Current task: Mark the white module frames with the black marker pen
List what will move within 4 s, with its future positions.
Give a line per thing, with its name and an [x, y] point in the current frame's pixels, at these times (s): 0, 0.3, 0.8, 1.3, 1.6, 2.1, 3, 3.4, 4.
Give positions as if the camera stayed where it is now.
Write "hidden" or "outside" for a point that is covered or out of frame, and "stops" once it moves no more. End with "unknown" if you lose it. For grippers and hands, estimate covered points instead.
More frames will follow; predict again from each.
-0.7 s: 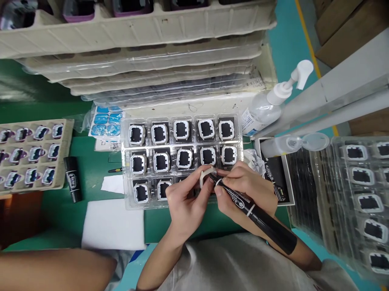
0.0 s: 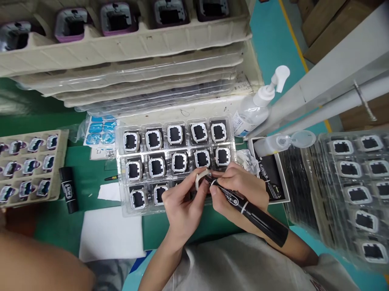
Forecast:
black marker pen: [248, 210] [251, 212] [254, 216] [253, 215] [253, 214] [257, 214] [256, 218] [253, 218] [252, 218]
white module frame: [203, 179] [202, 180] [203, 182] [204, 182] [204, 182] [202, 183] [202, 185] stops

